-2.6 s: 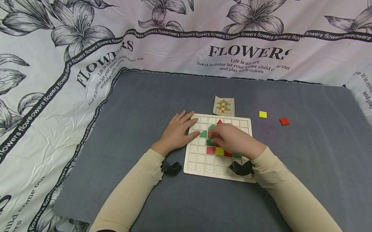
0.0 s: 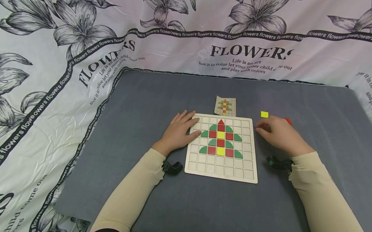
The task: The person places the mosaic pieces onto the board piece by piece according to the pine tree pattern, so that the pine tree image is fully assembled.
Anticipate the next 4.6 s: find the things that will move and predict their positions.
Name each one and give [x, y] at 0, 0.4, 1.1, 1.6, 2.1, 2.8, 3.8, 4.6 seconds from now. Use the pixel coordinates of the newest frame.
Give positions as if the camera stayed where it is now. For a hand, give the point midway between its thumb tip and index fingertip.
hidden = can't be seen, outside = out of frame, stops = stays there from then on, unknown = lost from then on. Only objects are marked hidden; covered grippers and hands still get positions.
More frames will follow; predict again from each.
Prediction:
red square mosaic piece: [288, 121] [286, 123] [283, 125] [271, 129] [245, 135] [223, 154] [220, 160] [220, 161]
right hand: [257, 129] [277, 123] [283, 125] [272, 130] [247, 138] [224, 157] [224, 160] [258, 127]

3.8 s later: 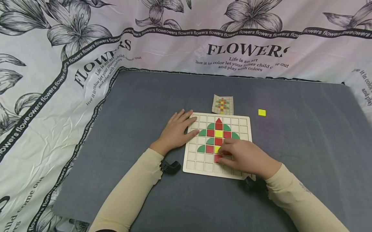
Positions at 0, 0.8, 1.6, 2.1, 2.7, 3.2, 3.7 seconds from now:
yellow square mosaic piece: [262, 112] [262, 112] [262, 115] [262, 118] [254, 123] [237, 131] hidden
right hand: [222, 159] [255, 125] [263, 115] [263, 118] [255, 123] [241, 134] unknown

